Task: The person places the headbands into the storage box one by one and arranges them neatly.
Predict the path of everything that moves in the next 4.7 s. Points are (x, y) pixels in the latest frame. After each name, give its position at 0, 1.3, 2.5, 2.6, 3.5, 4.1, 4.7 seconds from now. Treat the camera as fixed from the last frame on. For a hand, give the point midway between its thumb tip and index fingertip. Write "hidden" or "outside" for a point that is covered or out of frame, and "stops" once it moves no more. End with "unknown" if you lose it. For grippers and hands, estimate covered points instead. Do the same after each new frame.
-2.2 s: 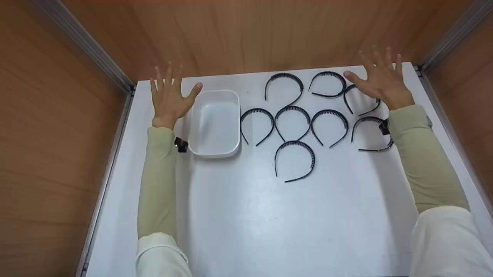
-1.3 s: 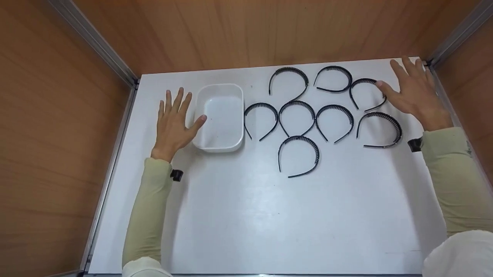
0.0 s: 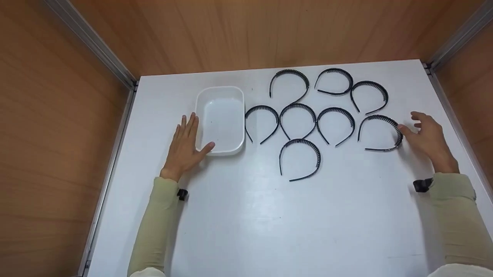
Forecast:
black toothed headband: (381, 133) (384, 138) (370, 123) (366, 122) (334, 113) (313, 109) (292, 104)
right hand: (403, 117) (400, 135) (383, 117) (380, 116) (352, 104) (329, 99) (307, 93)

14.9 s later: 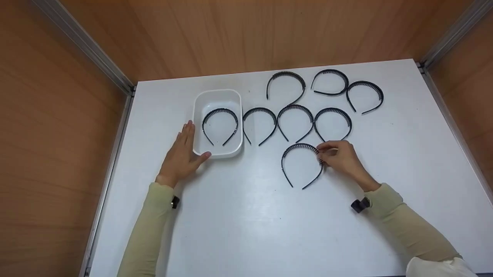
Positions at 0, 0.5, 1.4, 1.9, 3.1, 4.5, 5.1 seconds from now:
black toothed headband: (302, 165) (302, 159) (291, 143) (277, 130) (244, 113) (223, 114) (219, 117)
right hand: (314, 153) (314, 148) (304, 132) (291, 118) (256, 100) (233, 100) (227, 101)

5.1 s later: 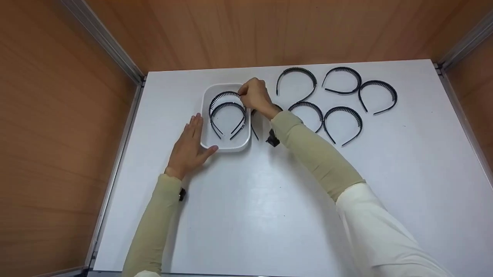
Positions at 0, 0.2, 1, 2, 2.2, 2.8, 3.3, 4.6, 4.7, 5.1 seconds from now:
right hand: (237, 95) (236, 97) (235, 102) (231, 101) (231, 103) (233, 103) (249, 100) (314, 92) (320, 92) (341, 96)

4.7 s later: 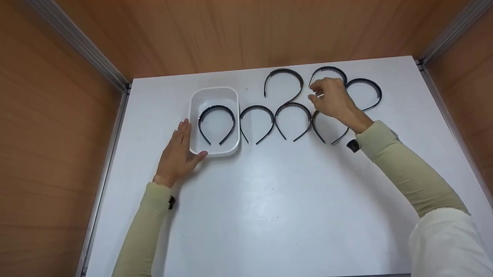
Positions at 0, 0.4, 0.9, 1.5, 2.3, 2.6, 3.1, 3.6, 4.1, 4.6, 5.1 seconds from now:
black toothed headband: (330, 125) (330, 125) (330, 125) (330, 125) (332, 124) (334, 123) (336, 119) (328, 115) (307, 110) (289, 109) (278, 108)
right hand: (306, 93) (328, 96) (340, 103) (345, 112) (344, 117) (346, 117) (350, 112) (342, 108) (321, 103) (305, 101) (294, 99)

